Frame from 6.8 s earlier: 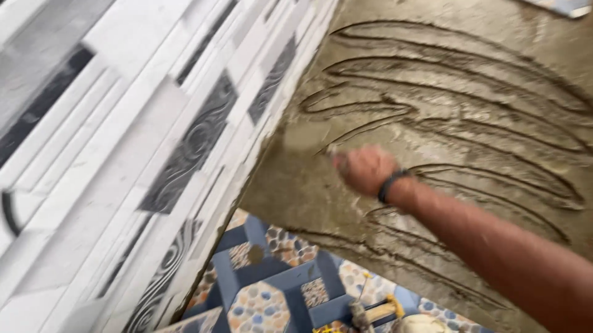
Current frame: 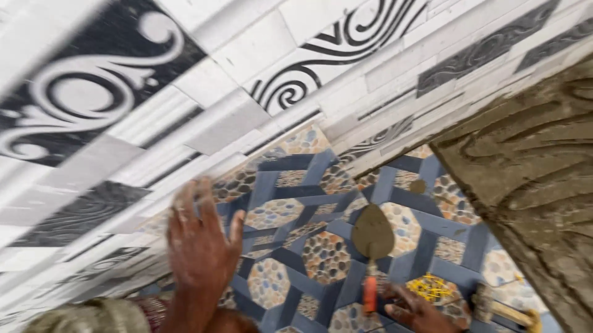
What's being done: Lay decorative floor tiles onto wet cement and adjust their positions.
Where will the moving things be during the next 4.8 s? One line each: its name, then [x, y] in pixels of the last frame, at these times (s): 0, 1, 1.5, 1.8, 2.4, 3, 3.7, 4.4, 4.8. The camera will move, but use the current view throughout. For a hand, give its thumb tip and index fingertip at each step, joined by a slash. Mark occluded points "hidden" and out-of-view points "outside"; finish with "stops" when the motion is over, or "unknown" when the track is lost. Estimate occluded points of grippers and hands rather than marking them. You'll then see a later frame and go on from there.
blue pebble-patterned floor tile: [269, 217] [521, 231] outside outside outside outside outside outside outside
right hand: [387, 299]/[386, 288] [429, 307]/[420, 301] outside outside outside outside outside outside outside

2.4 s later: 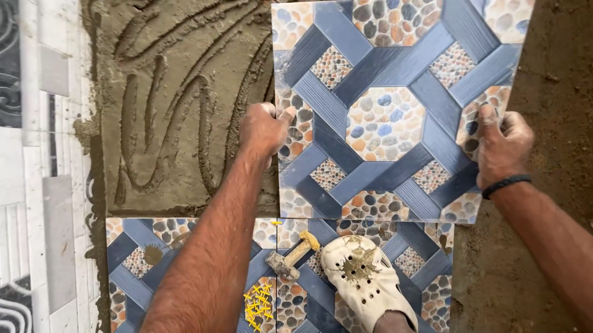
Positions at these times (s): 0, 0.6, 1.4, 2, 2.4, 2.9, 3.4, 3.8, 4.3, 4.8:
blue pebble-patterned floor tile: [385, 120] [376, 125] [368, 131] [367, 129] [368, 128] [368, 128] [365, 131] [365, 128] stops
left hand: [293, 114]/[285, 127] [293, 126]/[271, 128] [288, 221]/[271, 218] [291, 220]/[274, 219] [291, 219]/[275, 220] [290, 219]/[278, 219] [266, 237]/[262, 226] [268, 224]/[265, 218] [263, 226]/[266, 214] [263, 227]/[265, 211]
right hand: [485, 106]/[485, 121] [462, 109]/[463, 124] [452, 118]/[471, 137] [442, 122]/[462, 138] [443, 121]/[460, 136] [443, 121]/[464, 133] [349, 180]/[368, 181] [326, 193]/[338, 185] [328, 194]/[338, 188] [309, 163]/[315, 143]

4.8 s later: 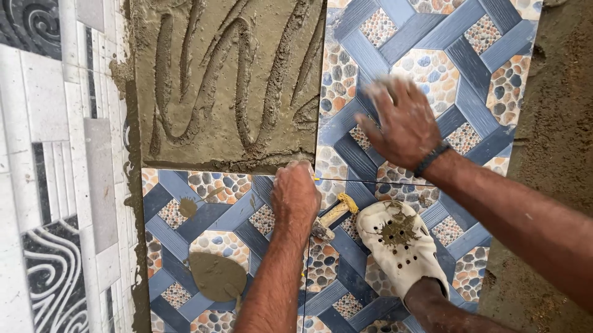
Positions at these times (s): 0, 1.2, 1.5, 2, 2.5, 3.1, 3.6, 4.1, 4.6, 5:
small hammer with yellow-tipped handle: [333, 216] [333, 216] [333, 216] [333, 216] [333, 216] [333, 216] [333, 216] [342, 213] [365, 196] [517, 54]
yellow cross tile spacer: hidden hidden hidden hidden hidden hidden [429, 250] [507, 190] stops
left hand: [305, 186]/[306, 171] [302, 184]/[305, 165] [306, 181]/[308, 167] [307, 189]/[307, 179] [295, 265]/[292, 244] [318, 257]/[312, 247] [433, 251]/[429, 250] [357, 222]/[341, 200] [372, 186]/[374, 191] [412, 160]/[391, 135]
right hand: [363, 119]/[371, 98] [361, 76]/[374, 30] [381, 76]/[400, 37] [340, 110]/[361, 65] [345, 241]/[342, 229] [378, 271]/[372, 258] [444, 254]/[439, 248] [516, 190]/[517, 193] [437, 226]/[439, 172] [524, 40]/[523, 32]

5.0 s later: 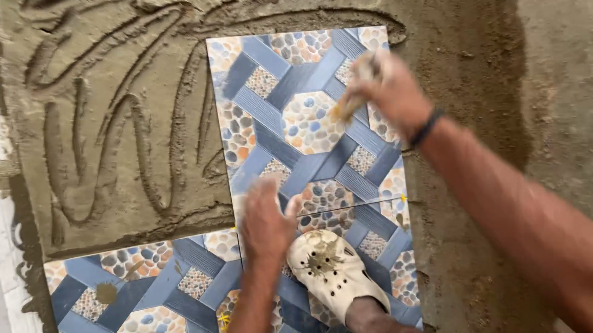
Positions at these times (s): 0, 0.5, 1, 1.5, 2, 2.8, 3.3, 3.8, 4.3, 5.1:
small hammer with yellow-tipped handle: [356, 94] [378, 124] [380, 96] [329, 41] [268, 37] [279, 33] [274, 9] [379, 45] [374, 122] [333, 163]
left hand: [301, 198]/[280, 179] [262, 227]/[267, 147] [262, 179]/[267, 147] [248, 181]/[262, 148] [257, 185]/[261, 156] [251, 192]/[258, 154] [252, 188]/[259, 154] [248, 197]/[256, 142] [251, 196]/[259, 140] [250, 225]/[256, 141]
right hand: [350, 87]/[352, 78] [372, 105]/[375, 97] [371, 88]/[376, 80] [323, 48]/[323, 41] [260, 16]/[266, 7] outside outside [379, 32]/[383, 33] [374, 110]/[377, 108] [327, 161]/[324, 155]

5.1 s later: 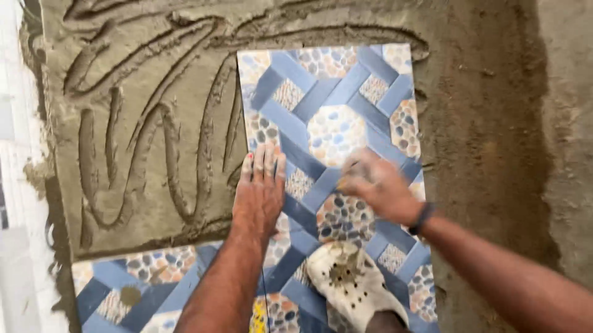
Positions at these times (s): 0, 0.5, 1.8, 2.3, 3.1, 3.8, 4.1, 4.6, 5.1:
small hammer with yellow-tipped handle: [354, 178] [299, 176] [375, 74] [300, 48] [373, 68] [389, 135] [376, 152] [302, 189] [302, 47]
left hand: [269, 236]/[278, 153] [272, 216]/[279, 152] [262, 189]/[278, 156] [269, 190]/[279, 153] [258, 215]/[285, 159] [263, 219]/[281, 157] [261, 186]/[280, 146] [268, 187]/[278, 153] [262, 191]/[277, 154]
right hand: [349, 175]/[345, 169] [291, 195]/[292, 188] [368, 65]/[367, 61] [288, 41]/[287, 35] [373, 59]/[373, 50] [384, 136]/[384, 132] [365, 151]/[364, 148] [301, 191]/[299, 185] [297, 41]/[297, 35]

